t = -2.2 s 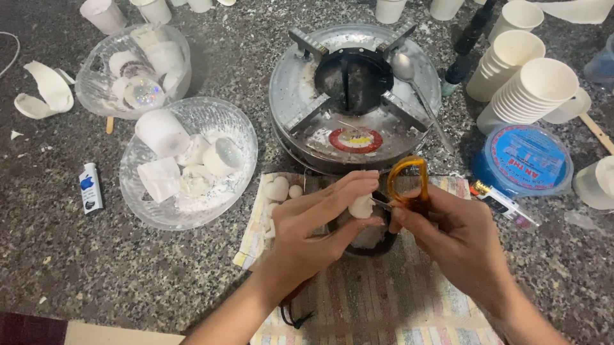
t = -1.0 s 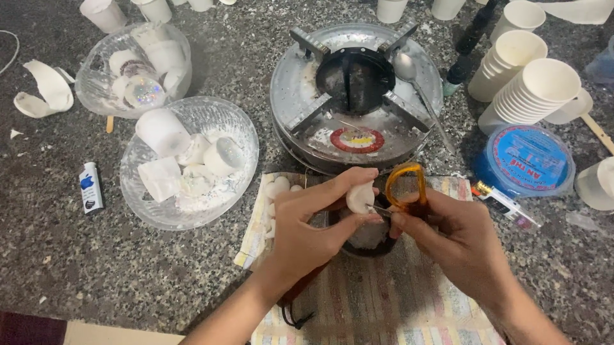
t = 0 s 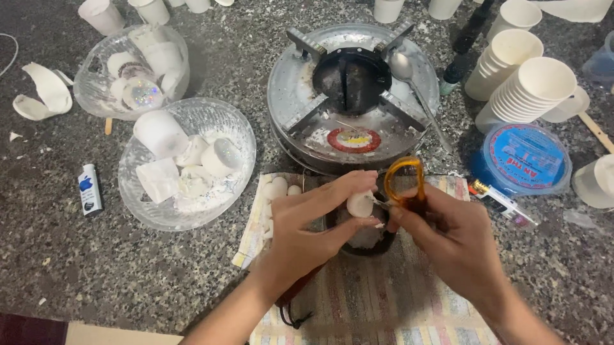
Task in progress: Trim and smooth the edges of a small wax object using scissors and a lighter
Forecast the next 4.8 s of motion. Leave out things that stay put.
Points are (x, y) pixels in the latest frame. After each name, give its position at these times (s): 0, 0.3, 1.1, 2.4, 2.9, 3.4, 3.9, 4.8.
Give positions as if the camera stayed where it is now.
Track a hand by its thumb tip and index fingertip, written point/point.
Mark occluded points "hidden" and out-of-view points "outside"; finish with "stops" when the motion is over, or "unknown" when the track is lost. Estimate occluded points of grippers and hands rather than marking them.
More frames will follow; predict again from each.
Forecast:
small white crescent-shaped wax piece: (360, 204) (360, 203) (361, 198) (362, 210) (363, 198) (366, 204) (371, 195) (367, 201)
orange-handled scissors: (408, 200) (406, 203) (408, 205) (411, 204) (410, 204) (412, 198) (419, 193) (411, 206)
left hand: (372, 211)/(368, 181) (374, 219)/(370, 179) (378, 220)/(375, 179) (381, 229)/(372, 189) (378, 211)/(367, 184) (382, 226)/(372, 188) (377, 217)/(378, 173) (373, 222)/(376, 180)
right hand: (393, 210)/(393, 224) (394, 213)/(390, 218) (394, 217)/(390, 223) (400, 216)/(396, 221) (395, 217)/(398, 234) (402, 209)/(392, 191) (406, 204)/(399, 188) (402, 216)/(392, 198)

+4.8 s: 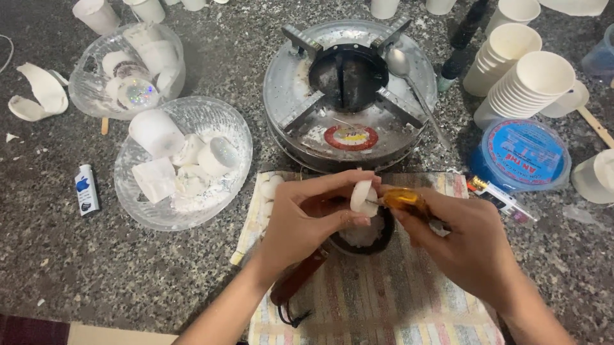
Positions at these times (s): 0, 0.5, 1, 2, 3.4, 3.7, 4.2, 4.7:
orange-handled scissors: (408, 203) (410, 195) (413, 199) (409, 206) (413, 208) (420, 206) (413, 205) (419, 197)
left hand: (370, 219)/(372, 177) (366, 212)/(374, 178) (368, 215)/(372, 176) (368, 216)/(370, 174) (366, 201)/(355, 183) (364, 206)/(358, 193) (364, 198)/(356, 184) (383, 214)/(372, 182)
right hand: (399, 213)/(389, 196) (401, 209)/(408, 219) (400, 210)/(391, 197) (400, 221)/(395, 211) (391, 218)/(386, 211) (399, 209)/(396, 205) (391, 217)/(391, 209) (396, 209)/(399, 200)

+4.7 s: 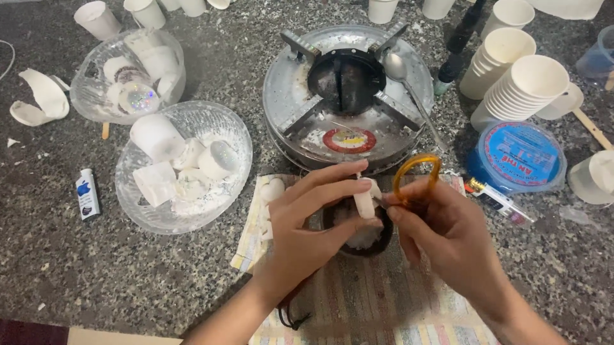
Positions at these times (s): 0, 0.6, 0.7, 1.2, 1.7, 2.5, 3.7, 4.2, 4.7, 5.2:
small white crescent-shaped wax piece: (366, 199) (359, 200) (359, 200) (354, 198) (357, 199) stops
orange-handled scissors: (415, 198) (419, 197) (421, 198) (410, 211) (409, 206) (408, 208) (408, 207) (409, 204) (414, 205) (412, 207)
left hand: (380, 216)/(368, 185) (374, 229)/(367, 185) (374, 231)/(361, 183) (373, 226)/(361, 179) (377, 223)/(366, 178) (374, 218)/(365, 181) (369, 213)/(370, 181) (378, 221)/(371, 180) (375, 226)/(375, 183) (369, 218)/(372, 181)
right hand: (394, 211)/(396, 202) (400, 207)/(404, 200) (401, 208)/(403, 193) (397, 210)/(386, 199) (396, 213)/(384, 204) (407, 209)/(388, 202) (392, 216)/(384, 210) (399, 207)/(390, 207) (393, 213)/(390, 218) (392, 214)/(389, 223)

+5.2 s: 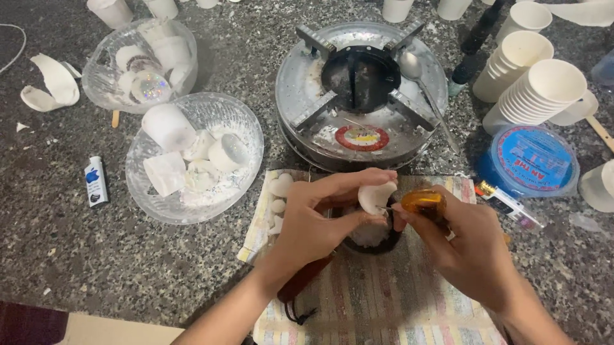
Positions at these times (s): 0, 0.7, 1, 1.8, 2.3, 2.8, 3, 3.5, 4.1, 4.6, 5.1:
small white crescent-shaped wax piece: (375, 198) (375, 201) (377, 202) (367, 191) (377, 192) (372, 201) (373, 203) (372, 197) (371, 197) (364, 183) (371, 200)
orange-handled scissors: (424, 208) (440, 202) (423, 209) (412, 201) (421, 191) (431, 192) (435, 188) (440, 185) (440, 185) (443, 185) (447, 198)
left hand: (382, 216)/(386, 180) (390, 227)/(384, 182) (392, 228)/(386, 187) (377, 204)/(376, 177) (375, 204)/(382, 176) (388, 218)/(379, 185) (390, 220)/(379, 173) (379, 204)/(376, 182) (387, 211)/(375, 179) (372, 204)/(368, 160) (380, 225)/(362, 190)
right hand: (403, 214)/(399, 223) (416, 205)/(406, 206) (417, 205)/(405, 195) (406, 211)/(397, 200) (413, 204)/(414, 196) (419, 203)/(417, 203) (423, 199)/(419, 201) (424, 195)/(424, 194) (423, 197)/(423, 193) (428, 198)/(420, 190) (428, 212)/(420, 204)

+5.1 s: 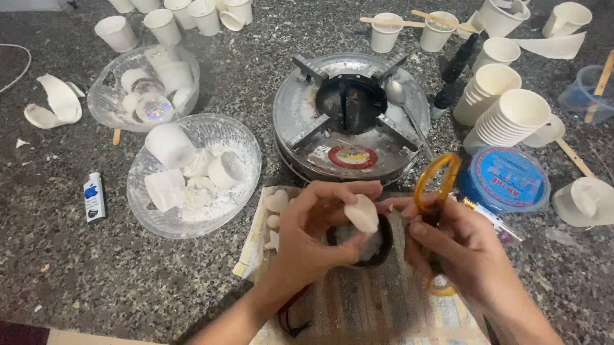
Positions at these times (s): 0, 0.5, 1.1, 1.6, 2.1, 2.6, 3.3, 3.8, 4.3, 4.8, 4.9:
small white crescent-shaped wax piece: (362, 214) (380, 226) (365, 218) (367, 214) (364, 212) (366, 218) (361, 215) stops
orange-handled scissors: (432, 213) (422, 222) (423, 217) (416, 230) (413, 218) (430, 214) (406, 222) (408, 217) (406, 223) stops
left hand: (371, 237)/(354, 205) (390, 262)/(376, 188) (377, 246)/(371, 195) (372, 239)/(370, 185) (371, 233)/(373, 192) (370, 241)/(374, 197) (369, 236)/(371, 196) (373, 235)/(372, 206) (376, 228)/(365, 197) (376, 235)/(366, 204) (374, 227)/(364, 207)
right hand: (415, 225)/(408, 219) (406, 233)/(390, 222) (407, 229)/(402, 221) (432, 238)/(407, 214) (402, 228)/(398, 224) (414, 224)/(412, 224) (397, 235)/(392, 230) (399, 229)/(401, 233) (392, 231)/(390, 231) (398, 228)/(398, 224) (395, 230)/(397, 236)

